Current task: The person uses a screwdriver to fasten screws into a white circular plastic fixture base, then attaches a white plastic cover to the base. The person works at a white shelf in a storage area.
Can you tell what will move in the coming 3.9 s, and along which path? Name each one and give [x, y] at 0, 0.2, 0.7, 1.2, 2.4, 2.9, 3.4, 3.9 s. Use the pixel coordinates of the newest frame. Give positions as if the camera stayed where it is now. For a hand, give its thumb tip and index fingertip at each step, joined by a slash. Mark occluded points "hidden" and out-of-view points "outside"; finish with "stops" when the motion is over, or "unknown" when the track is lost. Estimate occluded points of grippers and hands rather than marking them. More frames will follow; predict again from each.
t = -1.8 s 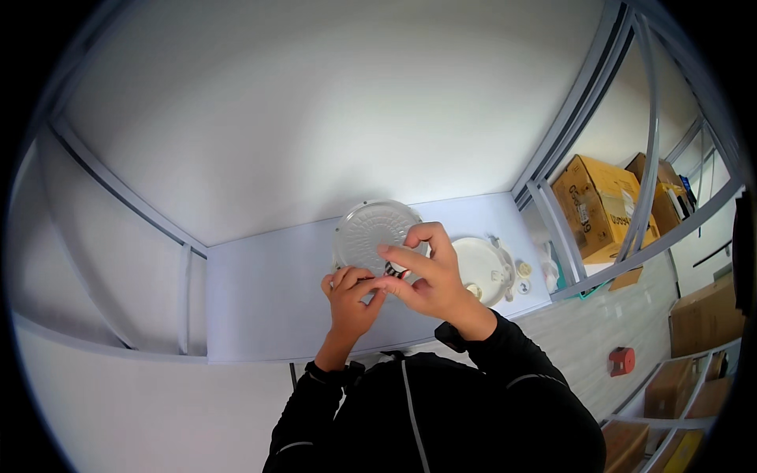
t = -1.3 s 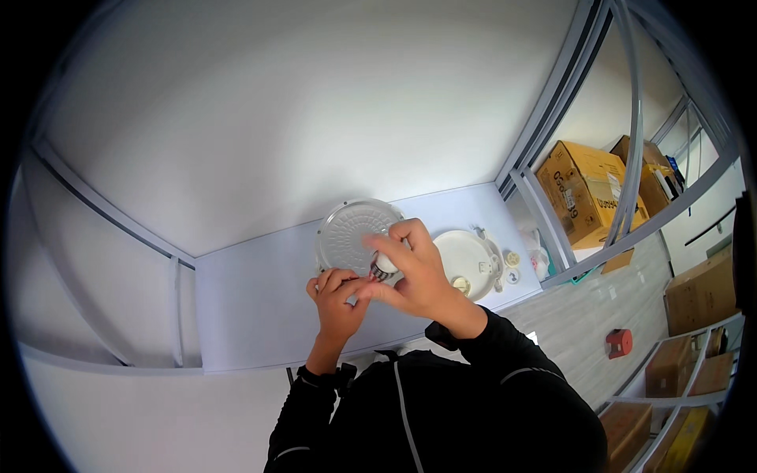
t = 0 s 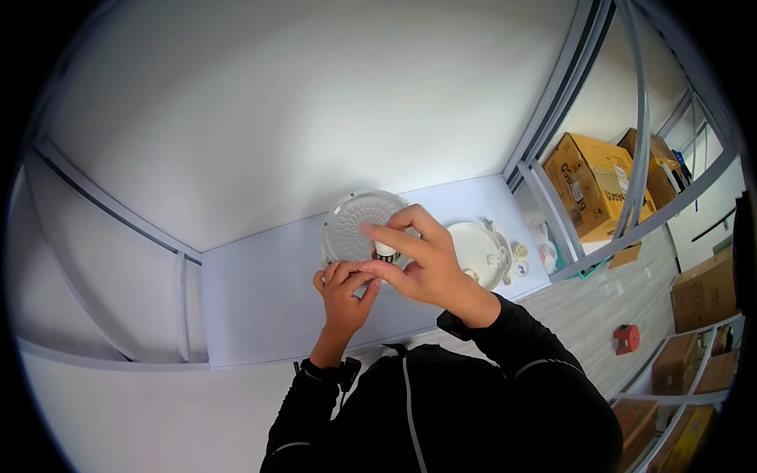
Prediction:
red and white screwdriver: [384, 252] [377, 247] [415, 225] [534, 232] [515, 270] [507, 264] [537, 248] [534, 252]
round white plastic cover: [472, 254] [472, 254] [472, 254] [472, 254] [462, 267] [470, 269] [464, 244] [464, 229]
white plastic handle: [505, 248] [505, 248] [505, 248] [505, 248] [496, 244] [493, 243] [521, 227] [504, 237]
left hand: [376, 280]/[373, 275] [376, 281]/[372, 276] [376, 283]/[374, 274] [439, 291]/[441, 279] [439, 303]/[440, 300] [445, 299]/[447, 292] [445, 249]/[435, 237] [425, 230]/[427, 213]
right hand: [372, 267]/[364, 224] [370, 267]/[363, 216] [408, 239]/[428, 181] [517, 232]/[548, 206] [506, 270]/[516, 264] [500, 267]/[509, 263] [524, 246]/[528, 235] [514, 251]/[519, 238]

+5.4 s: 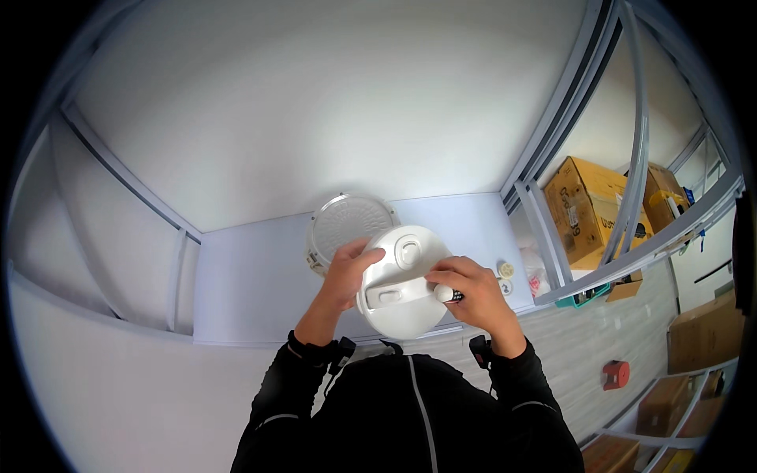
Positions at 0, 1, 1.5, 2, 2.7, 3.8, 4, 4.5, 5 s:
red and white screwdriver: [450, 294] [441, 296] [437, 294] [428, 294] [462, 267] [479, 290] [486, 301] [443, 325] [508, 344]
round white plastic cover: [405, 281] [393, 265] [383, 269] [375, 266] [355, 263] [390, 264] [399, 267] [415, 249] [439, 270]
white plastic handle: [402, 291] [394, 284] [386, 284] [379, 285] [360, 272] [390, 286] [401, 286] [414, 300] [437, 315]
left hand: [378, 251]/[388, 243] [371, 290]/[375, 233] [365, 302]/[362, 231] [356, 293]/[356, 231] [300, 282]/[309, 234] [355, 295]/[341, 240] [349, 285]/[332, 235] [376, 275]/[378, 245] [415, 299]/[416, 266]
right hand: [444, 296]/[431, 277] [432, 292]/[421, 276] [425, 291]/[416, 275] [416, 290]/[408, 276] [431, 273]/[441, 249] [438, 292]/[457, 275] [444, 294]/[464, 279] [431, 312]/[425, 306] [495, 327]/[501, 317]

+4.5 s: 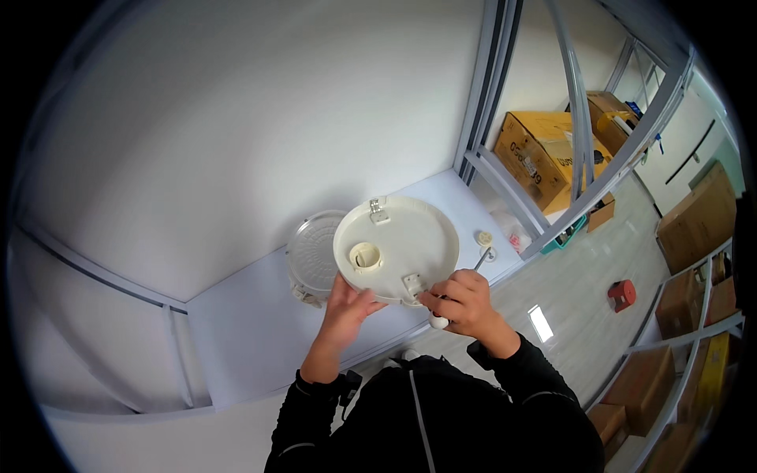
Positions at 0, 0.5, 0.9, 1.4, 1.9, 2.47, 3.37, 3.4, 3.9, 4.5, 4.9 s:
red and white screwdriver: [447, 310] [514, 304] [558, 278] [591, 258] [586, 249] [584, 257] [580, 256] [580, 257] [576, 243] stops
round white plastic cover: [396, 248] [424, 259] [438, 265] [427, 262] [439, 259] stops
white plastic handle: [412, 296] [437, 302] hidden hidden hidden hidden hidden hidden hidden hidden hidden
left hand: [367, 285]/[358, 256] [411, 294]/[401, 263] [427, 296]/[412, 274] [420, 291]/[398, 280] [449, 270]/[439, 255] [475, 259]/[475, 258] [477, 258]/[477, 256] [479, 256]/[480, 255] [479, 255]/[482, 254] [477, 256]/[478, 256] [488, 243]/[488, 242]
right hand: [431, 302]/[425, 298] [496, 293]/[499, 282] [546, 272]/[554, 261] [580, 260]/[589, 246] [576, 255]/[583, 237] [571, 265]/[577, 247] [567, 264]/[573, 246] [568, 264]/[573, 245] [565, 254]/[573, 231] stops

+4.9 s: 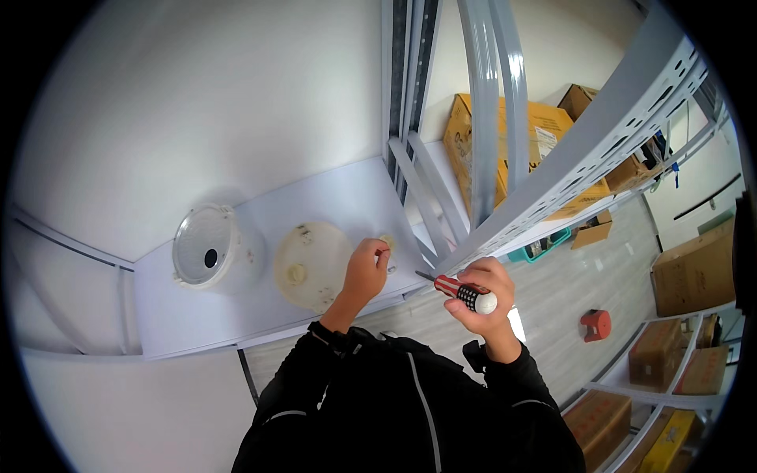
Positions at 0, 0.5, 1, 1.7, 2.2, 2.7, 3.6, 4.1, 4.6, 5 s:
red and white screwdriver: [460, 292] [435, 281] [408, 279] [385, 269] [372, 262] [351, 281] [350, 278] [347, 282] [348, 279] [336, 281]
round white plastic cover: [313, 264] [313, 264] [313, 264] [313, 264] [313, 264] [325, 260] stops
small metal screw: [380, 253] [370, 255] [346, 254] [327, 259] [306, 260] [317, 281] hidden hidden hidden hidden
left hand: [386, 253]/[386, 252] [361, 256]/[360, 251] [334, 258]/[336, 252] [319, 261]/[322, 255] [328, 270]/[330, 249] [341, 295]/[343, 272] stops
right hand: [438, 303]/[459, 275] [415, 296]/[435, 264] [405, 303]/[429, 258] [385, 280]/[428, 232] [380, 268]/[401, 241] [348, 287]/[363, 268] [340, 278]/[364, 257] [342, 281]/[363, 263] [347, 283]/[364, 269] [335, 285]/[344, 271]

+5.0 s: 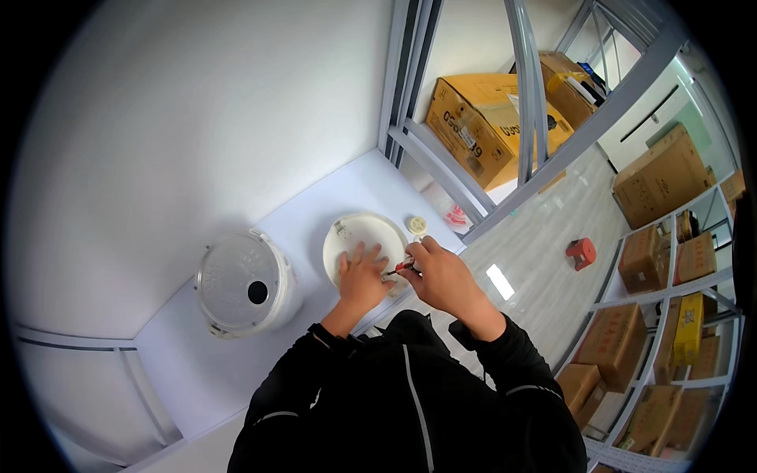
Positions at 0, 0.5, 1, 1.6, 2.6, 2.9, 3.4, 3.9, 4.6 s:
red and white screwdriver: [406, 267] [409, 257] [476, 225] [510, 223] [546, 221] [550, 216] [546, 223] [527, 218] [455, 245]
small metal screw: hidden hidden hidden hidden [440, 216] [458, 221] [461, 234] [445, 240] [426, 261]
left hand: [391, 284]/[386, 263] [391, 284]/[387, 261] [404, 259]/[399, 246] [418, 252]/[415, 253] [436, 225]/[436, 219] [454, 233]/[454, 225] [463, 240]/[452, 236] [449, 249]/[440, 238] [394, 298]/[381, 271]
right hand: [406, 272]/[412, 255] [412, 259]/[416, 242] [486, 232]/[502, 212] [513, 241]/[527, 220] [556, 238]/[572, 216] [566, 230]/[579, 206] [564, 236]/[574, 210] [540, 229]/[547, 200] [458, 255]/[462, 226]

